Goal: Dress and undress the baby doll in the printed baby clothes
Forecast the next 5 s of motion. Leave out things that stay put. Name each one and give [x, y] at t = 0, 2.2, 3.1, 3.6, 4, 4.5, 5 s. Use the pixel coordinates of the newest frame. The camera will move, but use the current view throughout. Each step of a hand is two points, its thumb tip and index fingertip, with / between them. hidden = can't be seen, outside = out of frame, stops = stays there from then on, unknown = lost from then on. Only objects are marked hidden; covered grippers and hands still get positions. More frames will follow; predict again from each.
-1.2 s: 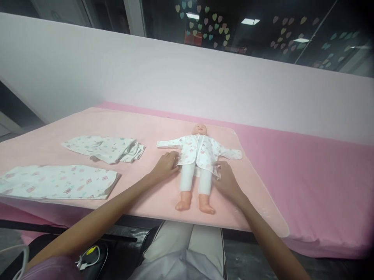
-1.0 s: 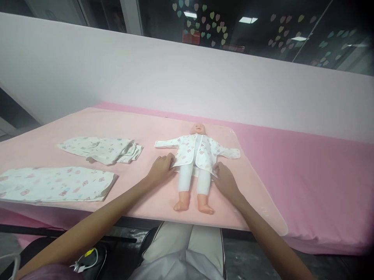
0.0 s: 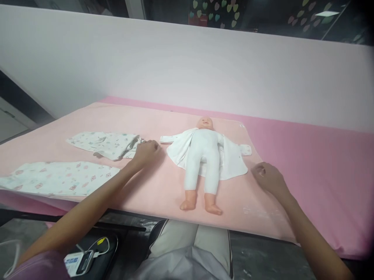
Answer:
pink-print white baby pants: [61, 179] [174, 279] [242, 203] [217, 167] [214, 155] [216, 141] [220, 144]
left hand: [160, 147]/[158, 151] [170, 268]/[174, 265] [282, 191]/[252, 169] [224, 126]/[211, 123] [228, 127]/[216, 123] [219, 123]/[212, 116] [220, 124]/[211, 119]
right hand: [253, 168]/[256, 170] outside/[184, 265] [296, 183]/[302, 184] [241, 143]/[238, 139] [231, 119]/[224, 123] [221, 130]/[220, 124] [224, 140]/[221, 135]

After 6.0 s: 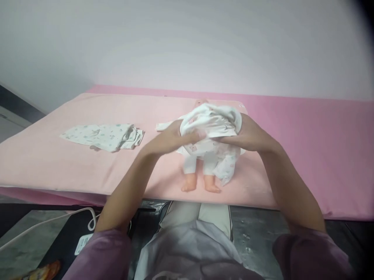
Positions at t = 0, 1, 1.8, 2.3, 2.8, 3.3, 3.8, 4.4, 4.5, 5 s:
pink-print white baby pants: [213, 136] [205, 182] [210, 171] [212, 173] [210, 171] [210, 173] [209, 172] [206, 175] [207, 175] [210, 173]
baby doll: [199, 159] [198, 142] [203, 135] stops
left hand: [209, 138]/[206, 131] [182, 174]/[182, 169] [213, 153]/[208, 155] [212, 158]/[209, 159] [213, 168]/[214, 157] [201, 165]/[210, 159] [203, 162]/[206, 160] [206, 171]/[209, 170] [207, 171]/[210, 169] [204, 174]/[206, 171]
right hand: [216, 143]/[210, 125] [202, 172]/[203, 166] [218, 161]/[218, 160] [227, 184]/[206, 163] [208, 159]/[213, 156] [220, 166]/[211, 164] [219, 168]/[211, 169] [220, 165]/[208, 164] [220, 169]/[208, 166] [222, 171]/[208, 168]

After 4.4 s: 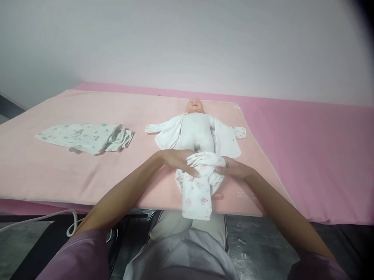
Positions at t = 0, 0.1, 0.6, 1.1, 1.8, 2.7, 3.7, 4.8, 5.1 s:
pink-print white baby pants: [199, 182] [200, 182] [204, 181] [201, 179] [203, 181] [216, 193] [207, 186] [197, 173] [192, 167]
left hand: [199, 178]/[202, 176] [200, 178]/[204, 175] [197, 181]/[200, 178] [199, 179]/[201, 173] [200, 180]/[205, 174] [208, 189]/[216, 179] [205, 194]/[202, 175] [184, 152]/[179, 159] [176, 139]/[173, 145]
right hand: [214, 172]/[202, 170] [214, 176]/[201, 172] [216, 178]/[201, 174] [214, 177]/[201, 171] [210, 189]/[201, 171] [226, 195]/[227, 191] [219, 162]/[225, 175] unknown

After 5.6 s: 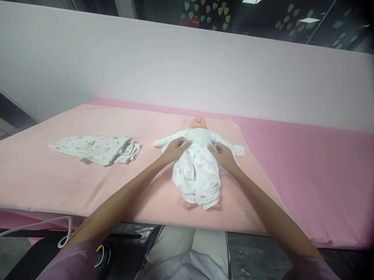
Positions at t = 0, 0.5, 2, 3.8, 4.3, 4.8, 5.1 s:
pink-print white baby pants: [197, 174] [197, 177] [195, 169] [195, 170] [196, 168] stops
left hand: [196, 143]/[188, 150] [198, 148]/[188, 150] [188, 139]/[187, 142] [196, 135]/[191, 137] [192, 141]/[187, 145] [190, 136]/[186, 142] [193, 135]/[188, 138]
right hand: [205, 147]/[212, 154] [203, 149]/[214, 153] [209, 139]/[209, 145] [205, 138]/[211, 142] [209, 138]/[206, 141] [210, 136]/[206, 140] [207, 135]/[211, 140]

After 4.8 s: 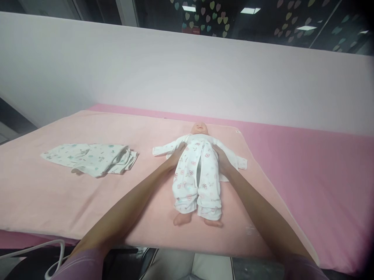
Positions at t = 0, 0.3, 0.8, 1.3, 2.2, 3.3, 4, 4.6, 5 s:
pink-print white baby pants: [198, 177] [197, 177] [197, 174] [197, 181] [200, 197] [197, 198] stops
printed white baby shirt: [199, 145] [199, 145] [199, 145] [199, 145] [199, 145] [200, 151] [200, 153] [200, 151] [200, 150]
left hand: [190, 145]/[186, 151] [193, 143]/[188, 146] [187, 142]/[186, 143] [174, 209]/[176, 205] [201, 221]/[200, 216] [182, 166]/[183, 169] [173, 160]/[166, 163] [185, 163]/[181, 151] [178, 170]/[178, 167]
right hand: [211, 144]/[207, 148] [208, 144]/[213, 149] [213, 144]/[214, 143] [197, 209]/[192, 207] [216, 227]/[217, 218] [216, 176]/[215, 180] [234, 172]/[243, 178] [211, 169]/[215, 161] [219, 181]/[219, 177]

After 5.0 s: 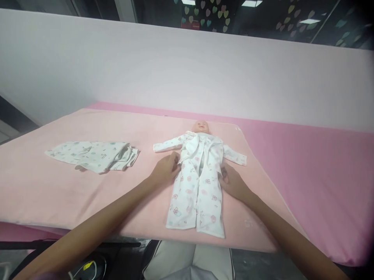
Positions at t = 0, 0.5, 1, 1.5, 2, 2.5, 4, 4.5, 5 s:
left hand: [179, 166]/[179, 163] [195, 133]/[189, 137] [190, 151]/[191, 144] [199, 163]/[200, 157] [184, 166]/[187, 158] [185, 165]/[180, 169] [203, 145]/[202, 144] [203, 145]/[201, 148] [203, 145]/[200, 147]
right hand: [219, 176]/[219, 173] [214, 137]/[220, 142] [215, 149]/[216, 147] [211, 156]/[218, 155] [213, 172]/[211, 157] [212, 173]/[215, 169] [207, 140]/[206, 143] [206, 144]/[207, 144] [207, 146]/[205, 146]

